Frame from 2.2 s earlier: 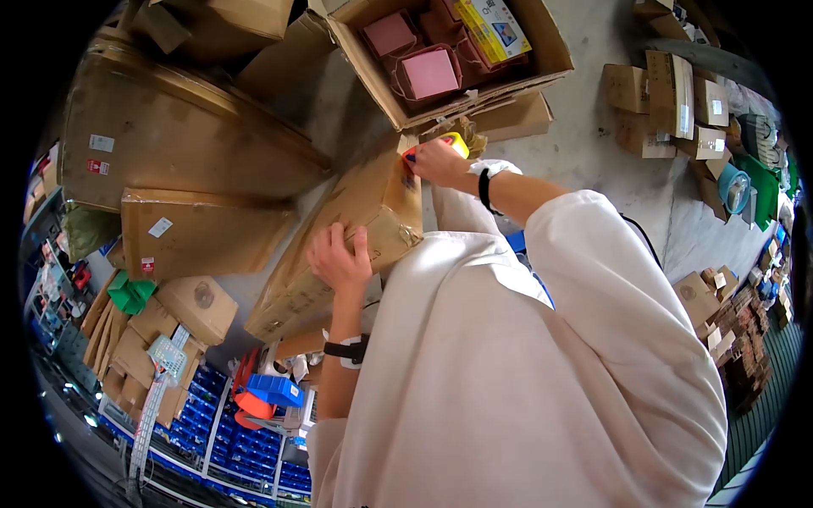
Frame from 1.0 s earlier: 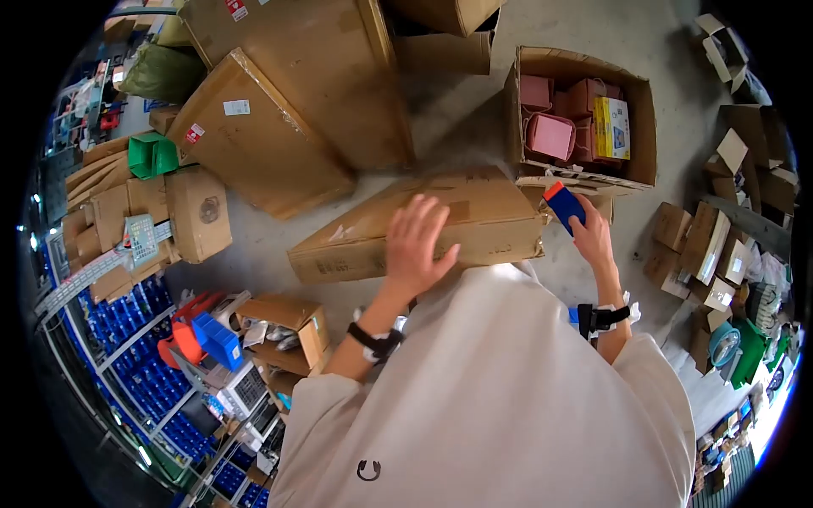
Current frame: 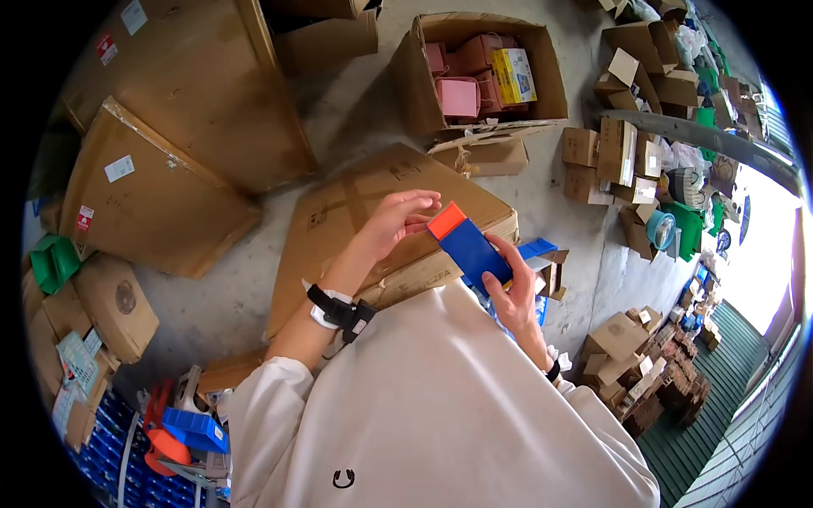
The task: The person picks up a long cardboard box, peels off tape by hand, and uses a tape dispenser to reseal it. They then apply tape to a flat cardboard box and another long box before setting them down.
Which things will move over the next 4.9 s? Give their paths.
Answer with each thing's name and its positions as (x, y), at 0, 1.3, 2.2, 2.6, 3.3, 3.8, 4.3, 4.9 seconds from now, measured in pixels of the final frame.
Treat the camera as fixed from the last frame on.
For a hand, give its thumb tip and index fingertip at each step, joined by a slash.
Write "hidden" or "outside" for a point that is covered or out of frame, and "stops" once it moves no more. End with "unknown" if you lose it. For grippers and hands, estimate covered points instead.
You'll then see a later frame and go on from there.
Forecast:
long flat cardboard box: (375, 222) (405, 243) (385, 196) (400, 192) (429, 194) (442, 212) (411, 241) (360, 270)
blue and orange tape dispenser: (470, 249) (513, 271) (496, 225) (471, 237) (445, 217) (456, 216) (540, 225) (367, 310)
left hand: (427, 196)/(436, 195) (428, 184)/(425, 176) (432, 197)/(434, 141) (435, 202)/(437, 147) (438, 208)/(442, 154) (461, 216)/(450, 162) (375, 272)/(357, 251) (319, 341)/(296, 308)
right hand: (490, 278)/(492, 238) (533, 295)/(532, 260) (497, 257)/(509, 218) (467, 253)/(477, 229) (434, 199)/(434, 200) (448, 219)/(448, 215) (543, 219)/(550, 211) (383, 314)/(386, 280)

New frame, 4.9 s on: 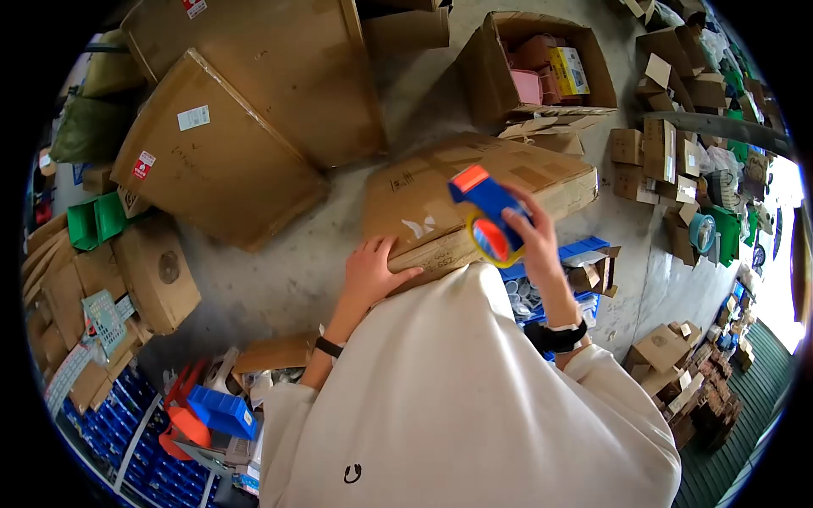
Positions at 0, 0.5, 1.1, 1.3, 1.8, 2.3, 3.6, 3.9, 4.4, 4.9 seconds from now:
long flat cardboard box: (464, 203) (471, 206) (471, 206) (471, 206) (471, 206) (471, 215) (484, 188) (467, 179) (496, 184) (496, 182)
blue and orange tape dispenser: (490, 213) (469, 244) (447, 267) (471, 302) (478, 312) (477, 313) (440, 242) (461, 269) (428, 213) (446, 245)
left hand: (418, 270)/(394, 238) (419, 198)/(438, 211) (418, 224)/(424, 227) (381, 186)/(385, 187) (406, 208)/(405, 205) (391, 214)/(390, 200) (396, 225)/(403, 178) (382, 207)/(391, 154) (398, 227)/(407, 173) (408, 238)/(414, 181)
right hand: (510, 211)/(508, 187) (476, 262)/(483, 228) (455, 289)/(463, 254) (473, 315)/(484, 283) (482, 330)/(494, 298) (481, 331)/(492, 299) (445, 258)/(450, 228) (466, 284)/(472, 258) (430, 218)/(428, 212) (444, 238)/(446, 240)

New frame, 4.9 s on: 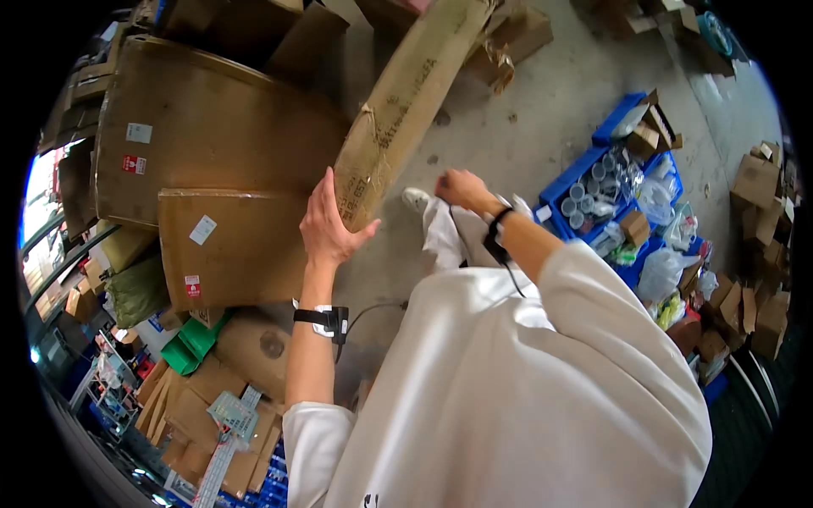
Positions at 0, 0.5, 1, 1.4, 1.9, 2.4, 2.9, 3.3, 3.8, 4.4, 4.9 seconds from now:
long flat cardboard box: (400, 108) (384, 94) (415, 105) (404, 119) (404, 119) (404, 119) (438, 135) (432, 133) (392, 121) (362, 102) (388, 102)
blue and orange tape dispenser: (451, 193) (558, 198) (458, 179) (426, 180) (417, 178) (410, 175) (436, 177) (453, 183) (426, 170) (433, 169) (409, 149)
left hand: (371, 218)/(330, 168) (374, 181)/(336, 137) (401, 189)/(368, 146) (374, 159)/(397, 161) (380, 156)/(409, 163) (388, 144)/(396, 147) (396, 149)/(391, 139) (408, 150)/(406, 137) (408, 202)/(367, 138) (342, 148)/(296, 110) (378, 163)/(319, 119)
right hand: (443, 188)/(450, 188) (553, 199)/(556, 180) (480, 184)/(467, 154) (444, 194)/(438, 158) (435, 193)/(432, 155) (430, 193)/(423, 152) (447, 194)/(450, 157) (465, 200)/(463, 162) (440, 181)/(440, 148) (448, 180)/(438, 147) (411, 153)/(420, 151)

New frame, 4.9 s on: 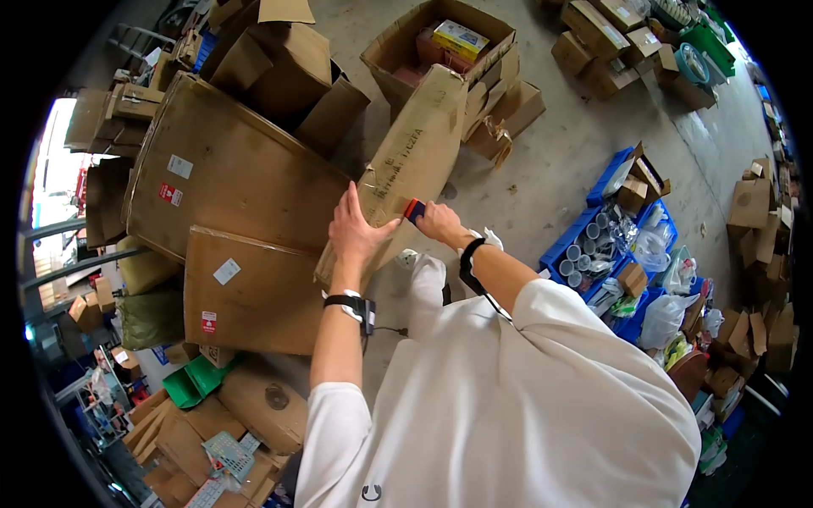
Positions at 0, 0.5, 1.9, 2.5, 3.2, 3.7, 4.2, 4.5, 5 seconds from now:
long flat cardboard box: (404, 171) (404, 166) (378, 201) (402, 204) (386, 255) (405, 253) (454, 222) (478, 241) (580, 236)
blue and orange tape dispenser: (419, 213) (449, 235) (395, 132) (399, 139) (381, 192) (415, 203) (456, 177) (528, 179) (654, 256)
left hand: (394, 220)/(351, 181) (405, 220)/(363, 183) (400, 216)/(365, 183) (417, 232)/(390, 198) (383, 299)/(358, 264) (395, 303)/(372, 266) (415, 286)/(400, 241) (415, 281)/(431, 221) (534, 226)/(590, 202)
right hand: (421, 216)/(429, 215) (444, 228)/(451, 231) (381, 110)/(381, 119) (418, 153)/(407, 152) (440, 243)/(402, 213) (461, 260)/(425, 225) (496, 240)/(465, 204) (540, 269)/(530, 216) (607, 323)/(639, 279)

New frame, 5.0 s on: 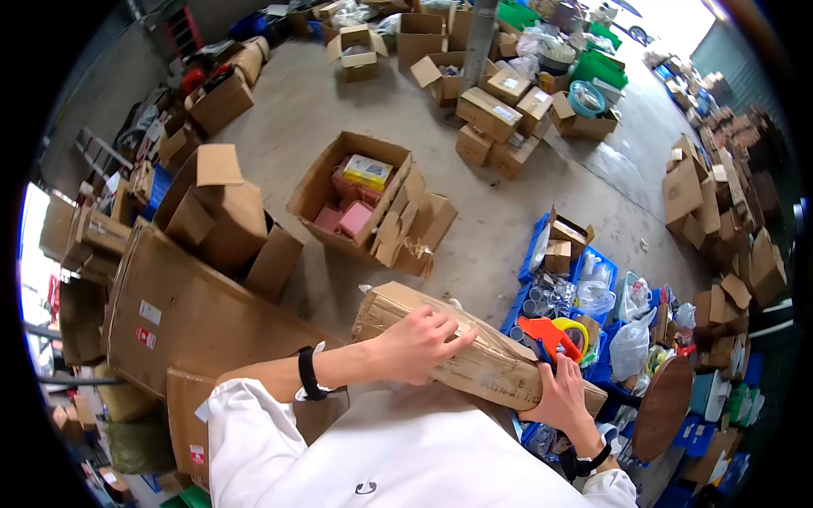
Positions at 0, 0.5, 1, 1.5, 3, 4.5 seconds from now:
long flat cardboard box: (470, 356) (556, 253) (545, 156) (512, 84) (333, 40) (158, 113)
blue and orange tape dispenser: (553, 340) (610, 265) (599, 173) (557, 98) (362, 18) (173, 91)
left hand: (427, 362)/(467, 332) (517, 241)/(551, 224) (513, 144)/(544, 132) (489, 77)/(506, 68) (322, 47)/(326, 32) (149, 123)/(151, 112)
right hand: (524, 407)/(541, 366) (583, 317)/(600, 281) (575, 205)/(591, 180) (543, 122)/(551, 103) (364, 33)/(357, 23) (177, 99)/(173, 94)

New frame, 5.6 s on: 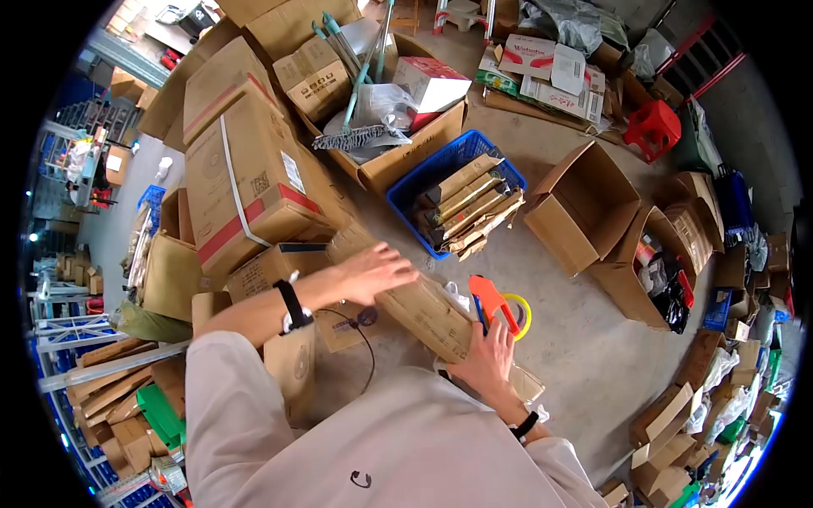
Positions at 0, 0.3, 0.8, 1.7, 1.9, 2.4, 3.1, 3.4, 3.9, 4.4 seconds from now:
long flat cardboard box: (419, 305) (412, 271) (377, 243) (379, 227) (372, 220) (360, 237) (355, 231) (359, 223) (394, 219) (394, 219)
blue and orange tape dispenser: (498, 309) (477, 271) (441, 212) (517, 215) (564, 202) (558, 221) (526, 219) (547, 242) (538, 238) (504, 271)
left hand: (373, 296)/(415, 273) (361, 243)/(400, 227) (340, 186)/(372, 174) (436, 229)/(404, 208) (422, 221)/(393, 201) (394, 249)/(365, 231) (388, 248)/(356, 234) (401, 272)/(371, 264) (533, 406)/(531, 408) (515, 419)/(513, 416)
right hand: (454, 363)/(478, 326) (428, 319)/(456, 287) (401, 245)/(428, 227) (524, 231)/(521, 224) (565, 218)/(564, 211) (560, 232)/(560, 225) (529, 230)/(526, 215) (541, 243)/(539, 231) (512, 254)/(512, 249) (460, 293)/(461, 279)

